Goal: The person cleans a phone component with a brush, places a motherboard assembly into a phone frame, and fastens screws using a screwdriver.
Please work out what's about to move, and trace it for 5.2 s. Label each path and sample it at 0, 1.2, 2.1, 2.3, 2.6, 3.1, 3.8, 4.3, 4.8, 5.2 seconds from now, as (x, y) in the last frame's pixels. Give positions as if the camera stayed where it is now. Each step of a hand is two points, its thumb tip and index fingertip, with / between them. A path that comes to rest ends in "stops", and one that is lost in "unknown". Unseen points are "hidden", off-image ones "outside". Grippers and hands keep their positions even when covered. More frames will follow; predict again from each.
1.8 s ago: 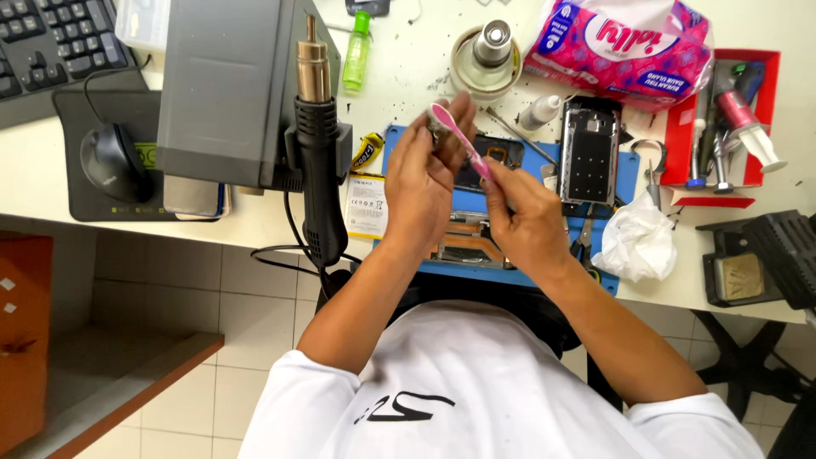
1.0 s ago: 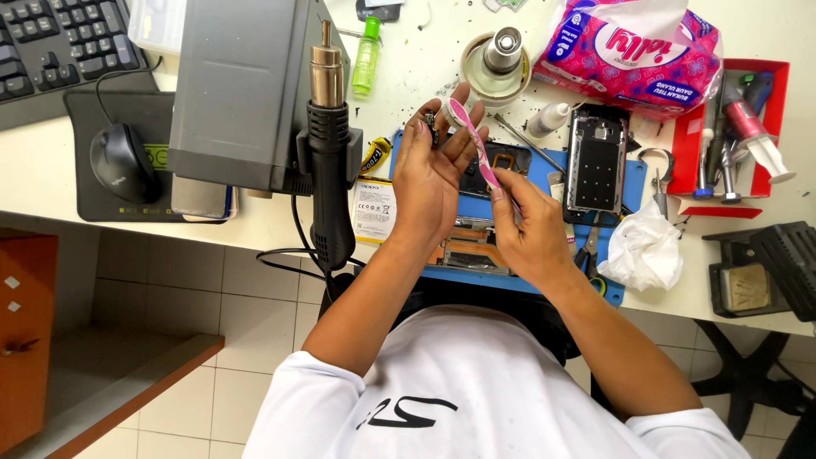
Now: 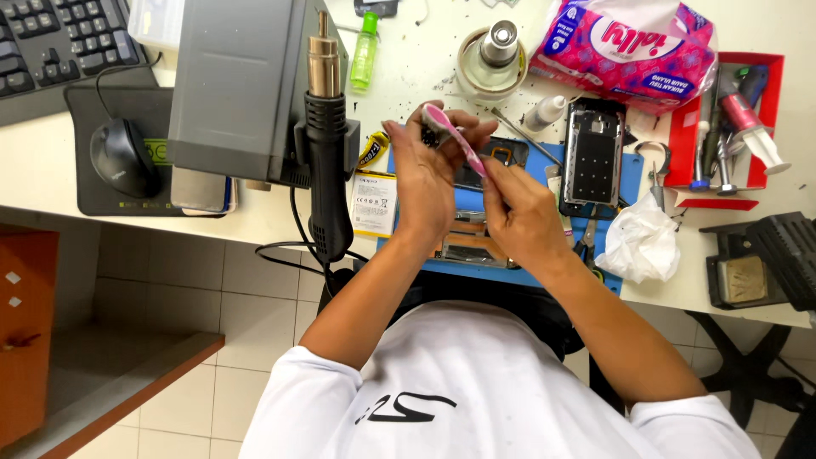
pink and white toothbrush: (474, 161) (468, 169) (465, 176) (458, 190) (470, 176) (476, 200) (480, 177) (469, 173) (496, 169) (538, 186)
small black circuit board: (431, 134) (428, 137) (420, 136) (422, 128) (428, 150) (421, 137) (440, 148) (434, 145) (440, 137) hidden
left hand: (381, 127)/(438, 104) (404, 109)/(446, 94) (379, 115)/(428, 108) (376, 116)/(435, 107) (386, 129)/(442, 117) (392, 117)/(433, 108) (408, 120)/(449, 113) (403, 120)/(447, 110) (421, 119)/(445, 104) (413, 121)/(438, 114)
right hand: (488, 179)/(477, 162) (482, 185)/(468, 169) (475, 193)/(466, 181) (465, 207)/(459, 191) (475, 190)/(471, 175) (484, 221)/(476, 208) (494, 193)/(481, 178) (476, 192)/(470, 177) (508, 185)/(502, 166) (551, 207)/(549, 189)

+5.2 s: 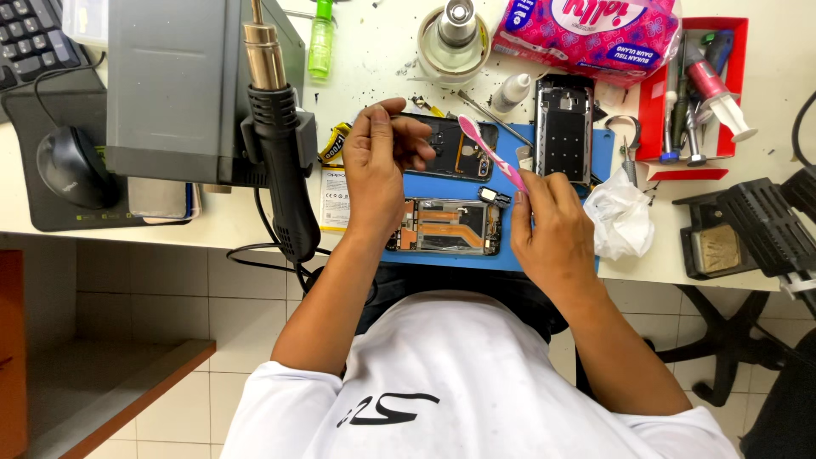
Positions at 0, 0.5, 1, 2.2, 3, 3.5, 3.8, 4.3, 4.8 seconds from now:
pink and white toothbrush: (509, 171) (491, 157) (499, 158) (490, 161) (464, 168) (479, 132) (512, 158) (511, 168) (510, 174)
tiny black rubber cap: hidden hidden hidden hidden (414, 99) (428, 109) (424, 105) (450, 123) hidden
left hand: (374, 111)/(400, 103) (432, 139)/(429, 141) (437, 152)/(434, 149) (424, 113)/(432, 113) (403, 103)/(410, 102) (417, 113)/(426, 112) (411, 109)/(422, 111) (443, 129)/(450, 133) (517, 102)/(519, 117)
right hand: (523, 192)/(520, 173) (507, 190)/(499, 160) (518, 188)/(506, 161) (503, 192)/(490, 163) (479, 196)/(468, 167) (489, 166)/(479, 132) (531, 195)/(519, 163) (526, 201)/(522, 171) (514, 182)/(524, 156)

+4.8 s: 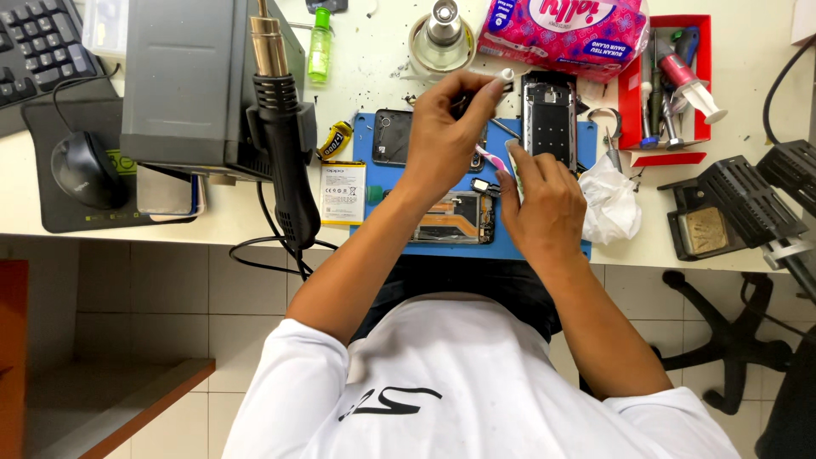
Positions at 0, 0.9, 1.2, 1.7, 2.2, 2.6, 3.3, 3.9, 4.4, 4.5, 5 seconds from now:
left hand: (500, 84)/(503, 100) (486, 50)/(485, 59) (485, 59)/(485, 66) (492, 65)/(493, 67) (460, 71)/(488, 34) (472, 67)/(492, 48) (473, 62)/(487, 46) (468, 66)/(484, 54) (482, 63)/(490, 66) (479, 65)/(488, 69) (472, 64)/(482, 71)
right hand: (503, 169)/(512, 145) (498, 57)/(492, 33) (493, 72)/(494, 52) (489, 81)/(493, 62) (514, 57)/(506, 52) (508, 70)/(507, 58) (496, 79)/(497, 63) (502, 71)/(495, 65) (497, 74)/(489, 71) (497, 73)/(488, 71) (489, 83)/(484, 66)

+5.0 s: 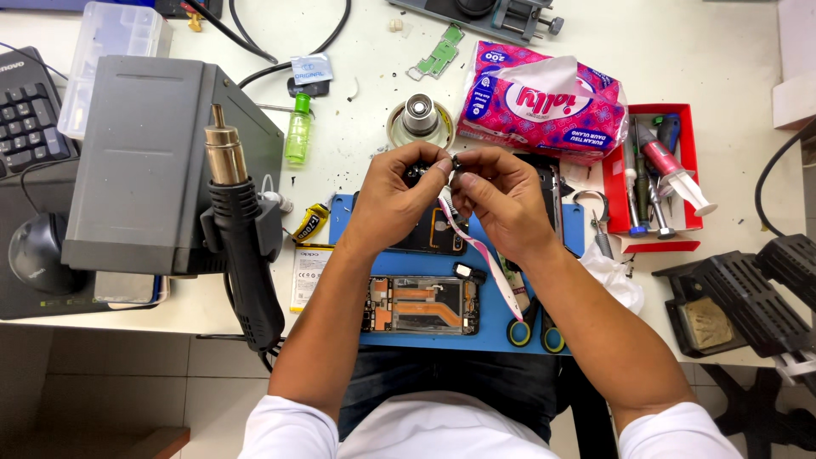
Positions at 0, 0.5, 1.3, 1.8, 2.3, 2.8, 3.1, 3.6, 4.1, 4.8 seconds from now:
small black circuit board: (414, 173) (414, 176) (413, 176) (410, 173) (434, 165) (444, 156) (452, 161) (457, 164) (455, 165) (451, 158)
left hand: (444, 161)/(456, 167) (442, 166)/(454, 176) (447, 164)/(453, 175) (438, 157)/(449, 174) (427, 167)/(454, 137) (436, 154)/(453, 143) (442, 156)/(459, 148) (444, 157)/(460, 144) (445, 158)/(459, 145) (436, 156)/(451, 142)

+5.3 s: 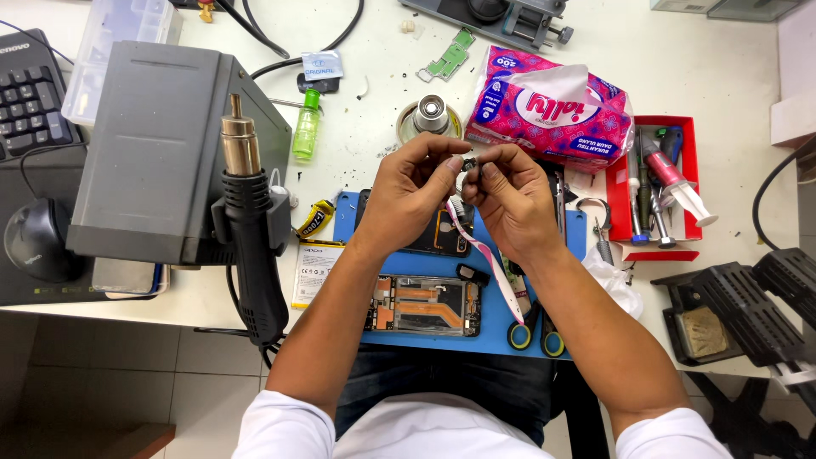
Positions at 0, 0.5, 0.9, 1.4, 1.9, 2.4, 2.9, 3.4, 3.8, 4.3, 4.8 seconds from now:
left hand: (456, 159)/(470, 143) (453, 157)/(468, 142) (458, 159)/(469, 143) (459, 163)/(465, 137) (460, 167)/(457, 128) (462, 167)/(463, 133) (465, 171)/(479, 154) (468, 168)/(478, 149) (465, 165)/(472, 145) (469, 172)/(477, 152) (468, 165)/(477, 153)
right hand: (484, 165)/(480, 159) (485, 169)/(483, 163) (486, 169)/(485, 166) (487, 164)/(486, 161) (480, 166)/(478, 164) (476, 167)/(479, 147) (492, 160)/(496, 142) (487, 165)/(491, 142) (490, 163)/(483, 152) (494, 161)/(482, 160) (486, 164)/(477, 161)

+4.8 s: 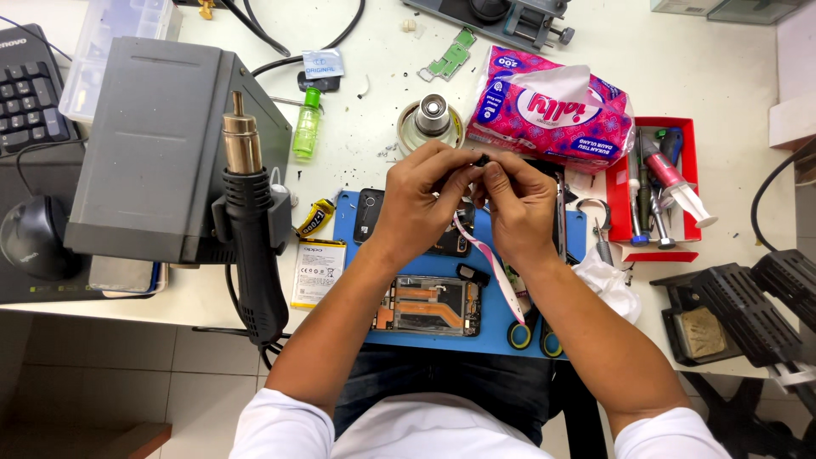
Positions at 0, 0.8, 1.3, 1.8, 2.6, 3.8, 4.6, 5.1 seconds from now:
left hand: (471, 164)/(480, 153) (475, 167)/(483, 164) (468, 164)/(471, 167) (472, 161)/(483, 158) (477, 170)/(483, 176) (475, 167)/(480, 171) (466, 163)/(474, 167) (464, 162)/(474, 164)

